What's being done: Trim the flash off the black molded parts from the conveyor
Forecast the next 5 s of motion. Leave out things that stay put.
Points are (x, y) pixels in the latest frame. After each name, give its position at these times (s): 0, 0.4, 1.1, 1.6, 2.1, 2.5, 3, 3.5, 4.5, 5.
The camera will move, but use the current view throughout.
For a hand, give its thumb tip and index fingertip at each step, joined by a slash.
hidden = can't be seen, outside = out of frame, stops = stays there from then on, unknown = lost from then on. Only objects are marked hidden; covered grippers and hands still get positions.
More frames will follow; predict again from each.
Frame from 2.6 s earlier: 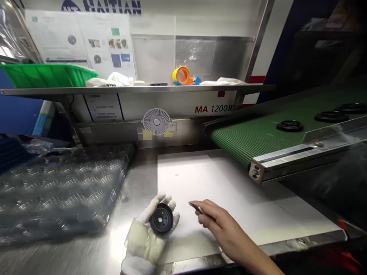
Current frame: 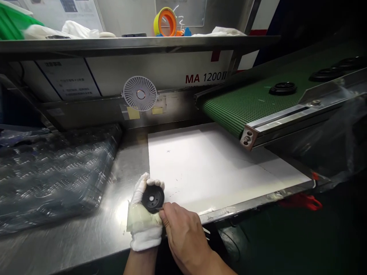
black round molded part: (153, 198) (154, 202) (153, 202) (152, 207) (153, 205) (154, 205) (155, 202) (153, 203) (153, 202) (172, 204)
white utility knife: (186, 222) (185, 222) (186, 225) (184, 223) (189, 223) (187, 227) (187, 226) (186, 228) (175, 223) (252, 216)
left hand: (148, 182)/(146, 175) (152, 182)/(152, 177) (149, 184)/(149, 178) (151, 185)/(151, 181) (151, 188)/(154, 180) (151, 187)/(153, 178) (153, 184)/(153, 179) (149, 186)/(149, 180) (147, 184)/(147, 180) (163, 183)/(170, 176)
right hand: (165, 211)/(165, 220) (170, 209)/(169, 217) (166, 215)/(166, 224) (170, 212)/(169, 222) (171, 211)/(170, 220) (169, 213)/(168, 222) (170, 212)/(168, 221) (167, 215)/(166, 224) (168, 217)/(166, 228) (234, 215)/(234, 208)

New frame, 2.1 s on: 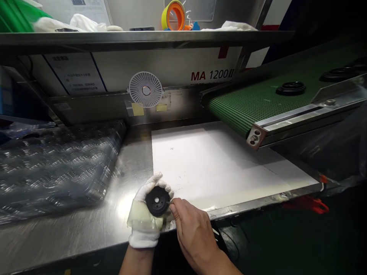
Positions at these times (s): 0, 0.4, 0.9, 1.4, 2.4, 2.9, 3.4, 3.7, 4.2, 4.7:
black round molded part: (157, 200) (158, 200) (159, 198) (157, 198) (157, 197) (176, 200) (193, 215) (187, 225) (185, 228) (182, 221)
white utility knife: (192, 219) (190, 223) (190, 222) (190, 224) (178, 219) (256, 216) (239, 209) (226, 204) (232, 211) (223, 188)
left hand: (155, 183)/(158, 176) (155, 183)/(157, 174) (157, 180)/(157, 175) (153, 181)/(153, 176) (151, 179)/(152, 176) (168, 179)/(175, 172) (183, 192)/(194, 182) (185, 194)/(203, 212) (185, 196)/(202, 221) (178, 194)/(199, 205)
right hand: (175, 207)/(174, 216) (173, 209)/(172, 218) (173, 208)/(171, 217) (170, 211)/(169, 219) (172, 212)/(169, 223) (237, 214)/(238, 207) unknown

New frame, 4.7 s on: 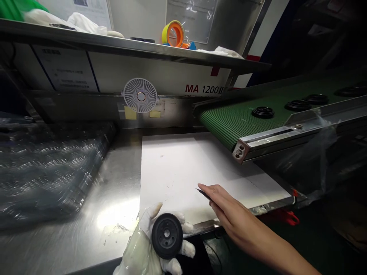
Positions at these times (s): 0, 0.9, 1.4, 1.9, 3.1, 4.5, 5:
black round molded part: (167, 235) (163, 233) (164, 237) (159, 245) hidden (118, 177) (118, 177)
black round molded part: (263, 112) (263, 112) (263, 112) (263, 112) (263, 112) (135, 188) (146, 208)
white utility knife: (210, 199) (226, 219) (199, 207) (197, 227) (189, 156) (180, 154) (172, 213)
left hand: (165, 205)/(185, 217) (162, 207)/(179, 211) (162, 208)/(180, 212) (159, 211)/(174, 228) (134, 185)/(134, 175) (125, 170)/(129, 177) (143, 189)/(144, 186)
right hand: (211, 202)/(199, 186) (214, 197)/(213, 209) (191, 209)/(191, 217) (191, 233)/(188, 232) (193, 157)/(185, 151) (178, 152)/(174, 150) (164, 209)/(162, 215)

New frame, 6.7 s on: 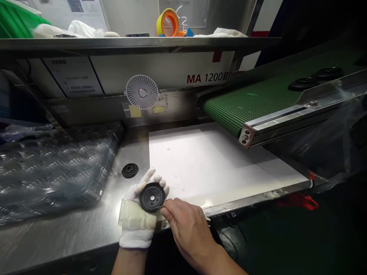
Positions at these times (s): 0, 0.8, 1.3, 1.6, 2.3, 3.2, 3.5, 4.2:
black round molded part: (152, 197) (150, 197) (148, 197) (147, 198) (145, 198) (148, 198) (148, 198) (146, 201)
white utility knife: (183, 215) (183, 215) (174, 218) (177, 215) (173, 219) (181, 214) (179, 218) (174, 211)
left hand: (149, 182)/(153, 170) (144, 184)/(147, 171) (142, 182)/(144, 169) (138, 179)/(139, 173) (139, 179)/(138, 177) (143, 181)/(144, 175) (142, 183)/(142, 175) (140, 186)/(140, 178)
right hand: (165, 206)/(167, 214) (163, 204)/(165, 213) (154, 210)/(157, 219) (158, 203)/(160, 211) (154, 209)/(155, 216) (162, 202)/(163, 208) (159, 207)/(160, 214) (165, 207)/(168, 218)

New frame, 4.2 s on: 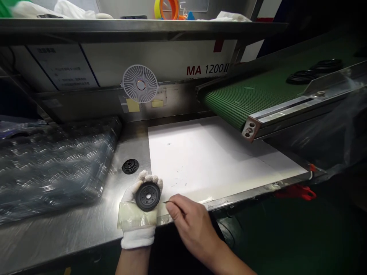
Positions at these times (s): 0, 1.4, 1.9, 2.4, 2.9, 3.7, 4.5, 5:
black round molded part: (148, 196) (149, 195) (148, 195) (163, 205) stops
white utility knife: (178, 206) (193, 189) (209, 194) (209, 205) (208, 208) (207, 209) (207, 209) (207, 206)
left hand: (142, 182)/(142, 174) (141, 180)/(145, 170) (142, 176)/(152, 174) (155, 182)/(164, 182) (151, 190)/(157, 185) (143, 195)/(156, 188) (146, 193)/(156, 187) (153, 187)/(162, 184)
right hand: (169, 202)/(172, 213) (194, 194)/(188, 177) (215, 199)/(201, 174) (178, 200)/(180, 203) (176, 199)/(175, 202) stops

